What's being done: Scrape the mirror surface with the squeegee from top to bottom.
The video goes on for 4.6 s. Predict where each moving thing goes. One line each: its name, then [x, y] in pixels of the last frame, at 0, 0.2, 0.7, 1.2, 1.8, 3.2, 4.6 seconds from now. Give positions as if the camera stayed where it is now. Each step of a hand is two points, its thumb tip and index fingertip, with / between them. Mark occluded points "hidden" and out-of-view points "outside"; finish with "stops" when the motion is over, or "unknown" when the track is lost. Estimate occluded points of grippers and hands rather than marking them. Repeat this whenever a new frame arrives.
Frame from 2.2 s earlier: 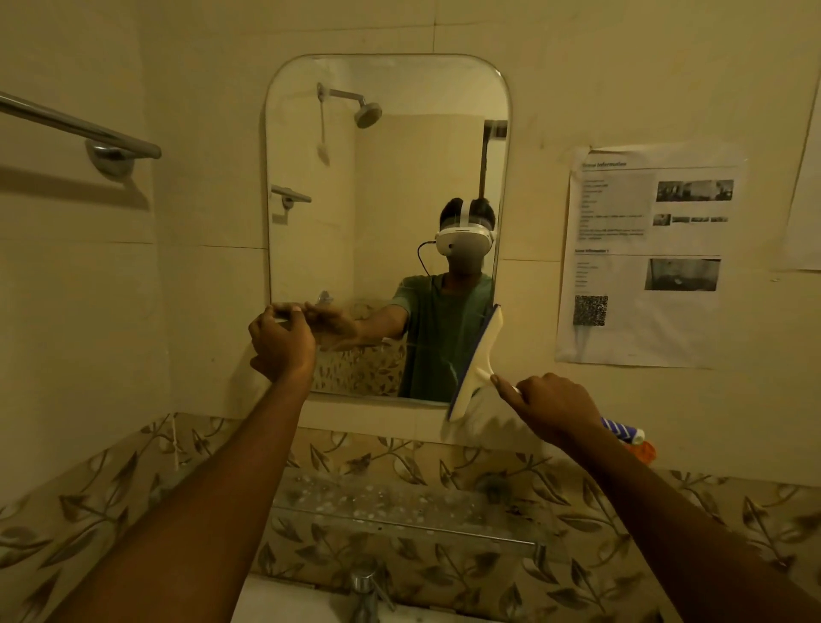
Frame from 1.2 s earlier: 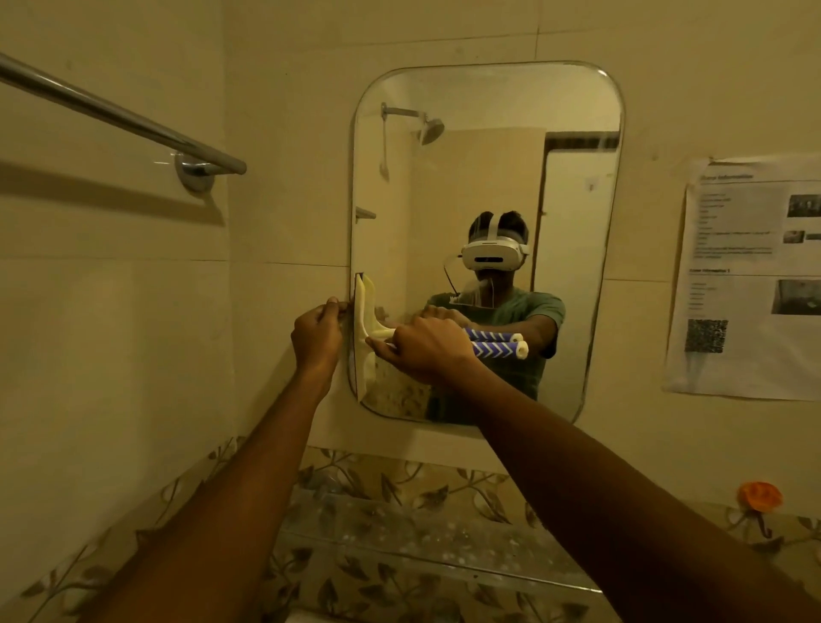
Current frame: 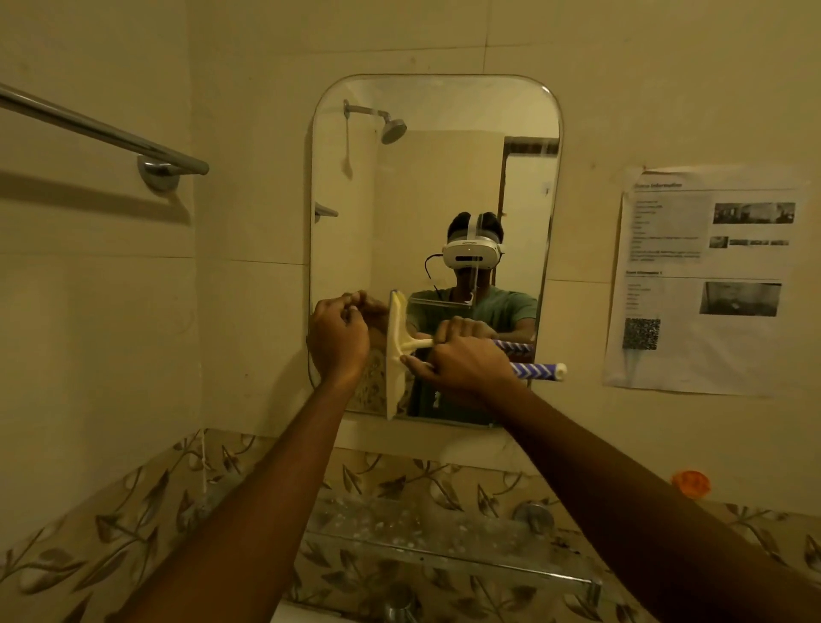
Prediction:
white squeegee with blue striped handle: [416, 361] [415, 351] [504, 373] [549, 428] [515, 419] [366, 300] [370, 362]
left hand: [349, 306]/[355, 297] [339, 314]/[347, 304] [385, 315]/[385, 306] [406, 336]/[406, 327] [373, 336]/[376, 327] [299, 274]/[305, 267] [306, 315]/[311, 304]
right hand: [405, 359]/[441, 375] [402, 347]/[434, 355] [497, 372]/[519, 370] [542, 426]/[568, 467] [507, 414]/[538, 452] [352, 297]/[400, 317] [354, 361]/[401, 371]

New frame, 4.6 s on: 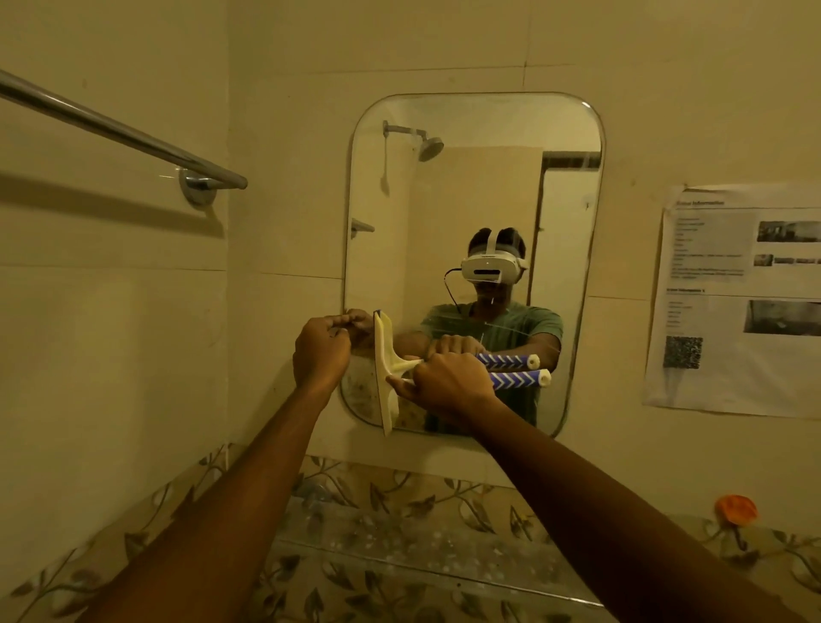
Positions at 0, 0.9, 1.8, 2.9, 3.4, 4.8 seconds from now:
white squeegee with blue striped handle: [405, 378] [522, 260] [535, 381] [559, 452] [590, 483] [571, 491]
left hand: [339, 329]/[343, 318] [382, 308]/[371, 293] [421, 339]/[417, 327] [443, 374]/[442, 368] [431, 400]/[432, 390] [427, 403]/[429, 394]
right hand: [390, 377]/[436, 387] [527, 261]/[516, 293] [533, 384]/[525, 406] [561, 459]/[572, 468] [597, 490]/[603, 507] [566, 494]/[593, 534]

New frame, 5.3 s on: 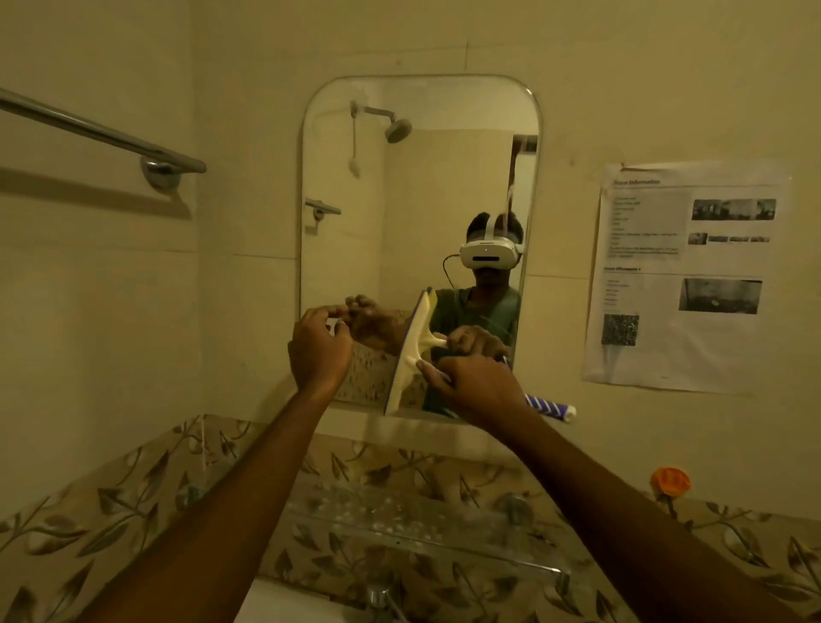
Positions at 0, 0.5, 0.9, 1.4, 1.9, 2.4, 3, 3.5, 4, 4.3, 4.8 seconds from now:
white squeegee with blue striped handle: [431, 369] [340, 279] [336, 273] [425, 280] [510, 313] [486, 307] [333, 244] [383, 233] [487, 275] [503, 311] [416, 240]
left hand: [342, 322]/[344, 311] [290, 262]/[300, 250] [301, 257]/[314, 249] [332, 277]/[327, 263] [376, 279]/[369, 262] [362, 272]/[357, 256] [292, 243]/[309, 232] [314, 247]/[321, 234] [370, 255]/[373, 241] [375, 259]/[376, 245] [326, 232]/[334, 218]
right hand: [423, 366]/[444, 394] [325, 275]/[367, 292] [321, 267]/[360, 277] [410, 276]/[449, 302] [502, 310]/[528, 344] [477, 306]/[493, 340] [317, 236]/[358, 250] [370, 230]/[408, 250] [479, 274]/[495, 306] [499, 311]/[509, 352] [402, 233]/[439, 261]

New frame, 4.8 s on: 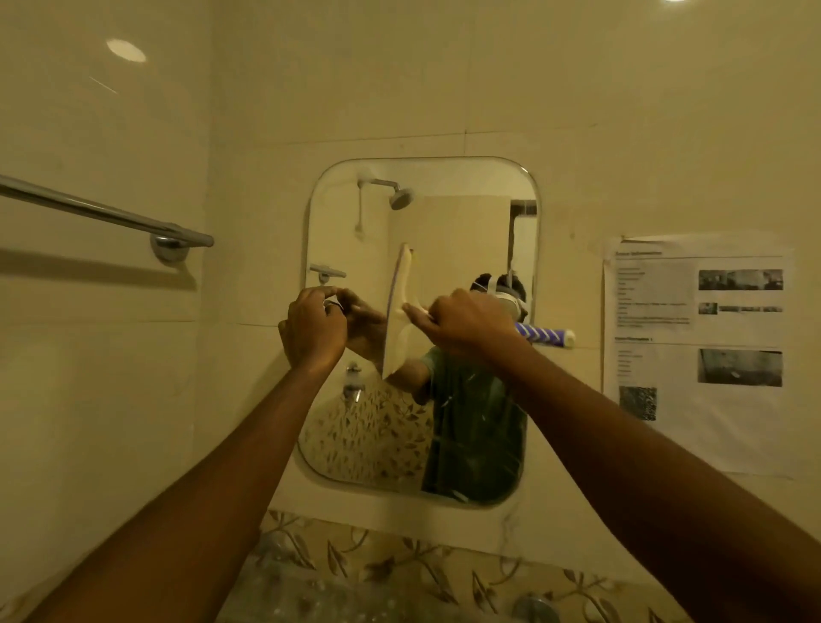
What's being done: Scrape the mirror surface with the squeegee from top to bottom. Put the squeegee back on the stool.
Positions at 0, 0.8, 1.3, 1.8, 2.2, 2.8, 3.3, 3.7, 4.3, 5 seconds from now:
white squeegee with blue striped handle: [419, 312] [359, 264] [449, 254] [499, 324] [515, 429] [522, 520] [579, 546] [641, 574] outside outside
left hand: [328, 304]/[337, 289] [302, 285]/[311, 279] [349, 282]/[358, 275] [387, 299]/[394, 289] [411, 340]/[419, 331] [422, 406]/[424, 391] [455, 460]/[459, 444] [509, 506]/[515, 485] outside outside
right hand: [405, 306]/[443, 332] [344, 257]/[387, 270] [440, 246]/[472, 278] [498, 319]/[495, 359] [514, 430]/[511, 479] [519, 524]/[534, 583] [581, 553]/[592, 613] [646, 566]/outside outside outside

